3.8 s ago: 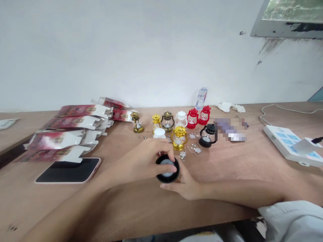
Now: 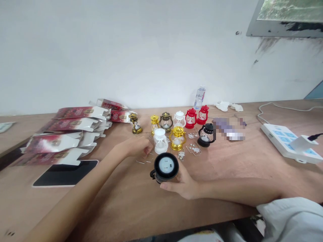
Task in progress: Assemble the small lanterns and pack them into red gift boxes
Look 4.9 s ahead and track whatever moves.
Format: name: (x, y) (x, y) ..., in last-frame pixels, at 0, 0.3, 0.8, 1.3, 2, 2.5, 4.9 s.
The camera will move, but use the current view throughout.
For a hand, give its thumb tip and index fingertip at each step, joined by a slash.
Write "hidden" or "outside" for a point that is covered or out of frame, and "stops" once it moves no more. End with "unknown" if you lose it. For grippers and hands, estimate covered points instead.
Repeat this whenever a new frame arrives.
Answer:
small black lantern: (165, 169) (165, 169) (166, 167) (167, 165) (167, 168) (167, 167) (161, 174)
left hand: (142, 152)/(144, 156) (149, 150)/(149, 154) (164, 162)/(162, 170) (163, 161)/(157, 170) (164, 163)/(155, 172) (164, 166)/(156, 173) (147, 152)/(151, 148)
right hand: (160, 190)/(160, 159) (159, 190)/(160, 160) (159, 185)/(163, 160) (158, 184)/(163, 160) (158, 186)/(162, 160) (159, 186)/(162, 160) (162, 184)/(166, 153)

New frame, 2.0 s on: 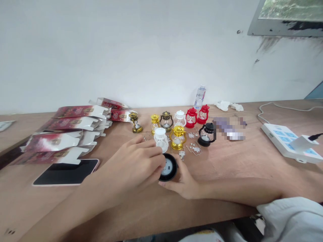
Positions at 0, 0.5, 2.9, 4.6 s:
small black lantern: (168, 167) (168, 167) (161, 173) (167, 158)
left hand: (165, 162)/(155, 171) (164, 166)/(157, 172) (147, 152)/(151, 147) (147, 150)/(154, 144)
right hand: (159, 186)/(163, 160) (159, 185)/(162, 160) (163, 183)/(166, 152) (163, 176)/(162, 158)

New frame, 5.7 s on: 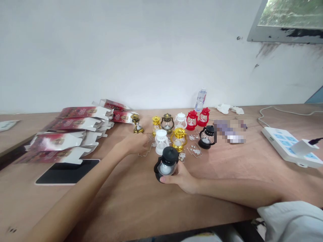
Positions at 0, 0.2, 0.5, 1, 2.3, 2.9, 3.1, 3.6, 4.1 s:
thin wire lantern handle: (144, 154) (144, 153) (143, 150) (142, 143) (165, 127) (163, 145) (160, 149) (160, 153) (160, 153)
left hand: (144, 147)/(147, 149) (147, 150)/(149, 151) (149, 149)/(149, 148) (150, 129)/(145, 133) (167, 122)/(153, 131) (164, 142)/(164, 148) (161, 145)/(161, 151) (159, 152)/(158, 156) (159, 151)/(157, 155)
right hand: (160, 183)/(160, 167) (159, 184)/(159, 165) (160, 184)/(159, 165) (160, 179)/(161, 165) (160, 178)/(159, 163) (168, 185)/(161, 173) (171, 186)/(160, 176) (170, 184)/(161, 173) (171, 184)/(160, 173)

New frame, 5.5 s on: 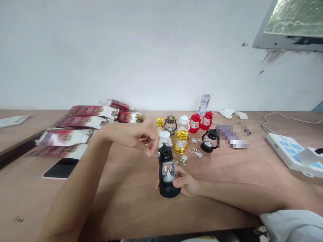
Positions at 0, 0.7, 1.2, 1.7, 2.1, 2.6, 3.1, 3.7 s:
small black lantern: (169, 173) (164, 175) (162, 174) (162, 175) (162, 175) (162, 175) stops
thin wire lantern handle: (155, 154) (146, 153) (146, 154) (148, 154) (147, 154) (146, 157) (146, 157) (146, 162)
left hand: (153, 154)/(150, 155) (155, 146)/(157, 145) (157, 146)/(160, 151) (165, 147)/(165, 153) (163, 145)/(166, 153) (160, 147)/(163, 154) (159, 147)/(161, 154) (159, 139)/(164, 139)
right hand: (175, 186)/(163, 180) (167, 195)/(161, 181) (164, 194)/(159, 178) (163, 195)/(157, 178) (163, 194)/(157, 178) (164, 195)/(156, 179) (164, 196)/(156, 180) (158, 192)/(155, 171)

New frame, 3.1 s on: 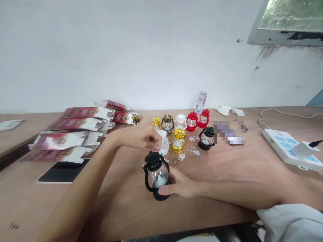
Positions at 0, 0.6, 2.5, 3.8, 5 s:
small black lantern: (157, 175) (156, 174) (134, 150) stops
thin wire lantern handle: (142, 158) (142, 163) (143, 142) (143, 142) hidden
red cardboard gift box: (88, 113) (88, 113) (84, 113) (94, 94) (150, 99)
left hand: (155, 147)/(157, 154) (154, 140)/(160, 139) (121, 118)/(118, 119) (111, 97)/(98, 81) (155, 110)/(155, 93)
right hand: (160, 196)/(153, 180) (155, 193)/(152, 172) (155, 194)/(155, 170) (159, 171)/(155, 154) unknown

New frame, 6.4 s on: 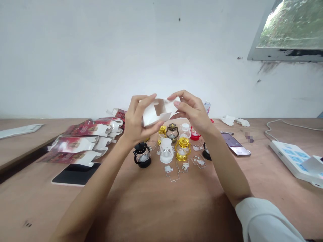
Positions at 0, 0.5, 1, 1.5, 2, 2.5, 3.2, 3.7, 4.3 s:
red cardboard gift box: (159, 111) (156, 113) (156, 119) (156, 119) (156, 119) (155, 123) (136, 101) (118, 103) (136, 108)
left hand: (163, 120)/(159, 97) (156, 118)/(156, 111) (164, 124)/(161, 114) (166, 126)/(160, 112) (165, 127)/(159, 113) (167, 131)/(158, 117) (143, 105)/(128, 77) (127, 108)/(107, 77) (141, 119)/(135, 97)
right hand: (174, 104)/(168, 102) (171, 104)/(164, 104) (163, 118)/(164, 113) (162, 118)/(164, 114) (159, 119)/(164, 113) (157, 122)/(153, 109) (148, 129)/(137, 126) (138, 154)/(131, 140) (142, 164)/(138, 134)

